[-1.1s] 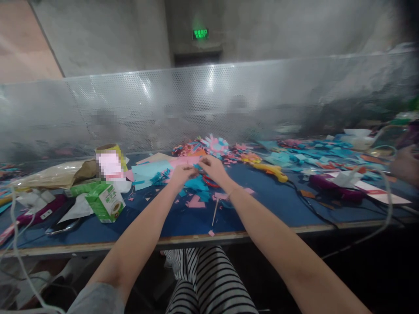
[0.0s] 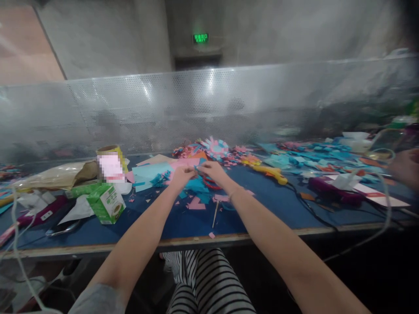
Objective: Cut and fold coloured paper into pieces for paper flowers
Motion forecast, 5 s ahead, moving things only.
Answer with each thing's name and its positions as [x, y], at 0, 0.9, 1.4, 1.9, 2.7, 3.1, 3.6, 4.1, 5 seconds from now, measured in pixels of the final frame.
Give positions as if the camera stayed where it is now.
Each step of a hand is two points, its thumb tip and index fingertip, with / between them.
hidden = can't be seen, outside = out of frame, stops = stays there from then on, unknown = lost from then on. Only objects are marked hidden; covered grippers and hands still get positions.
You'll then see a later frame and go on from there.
left hand: [198, 172]/[197, 174] [194, 166]/[192, 167] [196, 166]/[192, 167] [192, 168]/[190, 167] [196, 168]/[191, 165] [196, 168]/[193, 165] [196, 168]/[192, 165] [197, 169]/[193, 166] [196, 168]/[189, 165]
right hand: [198, 168]/[201, 173] [196, 170]/[196, 166] [197, 168]/[196, 166] [200, 166]/[198, 166] [198, 169]/[198, 168] [198, 169]/[198, 168] [198, 168]/[199, 168] [199, 169]/[200, 169] [197, 169]/[196, 169]

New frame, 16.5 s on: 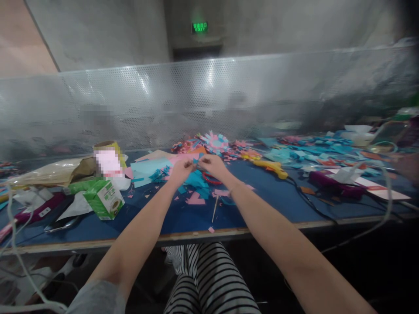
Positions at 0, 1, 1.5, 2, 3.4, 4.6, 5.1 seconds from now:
right hand: [198, 163]/[200, 167] [199, 162]/[199, 164] [200, 164]/[194, 162] [197, 164]/[196, 164] [194, 166]/[193, 165] [197, 162]/[196, 158] [197, 162]/[196, 159]

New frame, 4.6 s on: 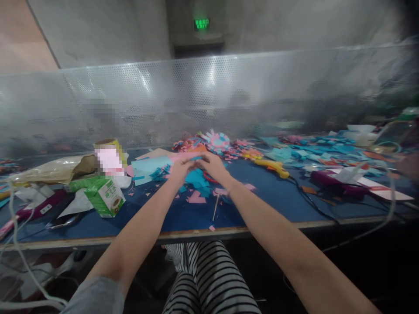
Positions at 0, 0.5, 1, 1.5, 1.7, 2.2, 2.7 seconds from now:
left hand: [197, 162]/[197, 161] [198, 162]/[197, 161] [199, 162]/[196, 161] [196, 163]/[195, 162] [197, 162]/[196, 160] [161, 161]/[161, 161] [156, 170]/[155, 169]
right hand: [198, 161]/[197, 157] [198, 160]/[197, 158] [199, 155]/[199, 158] [195, 162]/[198, 162] [196, 161]/[198, 162] [196, 175]/[195, 168] [197, 178]/[194, 178]

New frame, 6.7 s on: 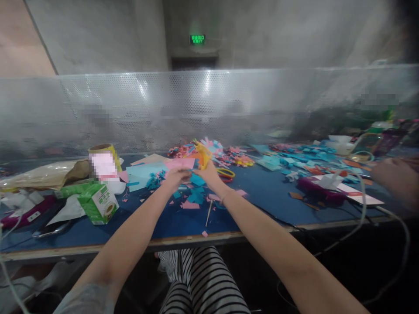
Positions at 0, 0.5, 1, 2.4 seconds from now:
left hand: [193, 173]/[190, 170] [194, 172]/[190, 169] [185, 169]/[182, 167] [185, 169]/[182, 167]

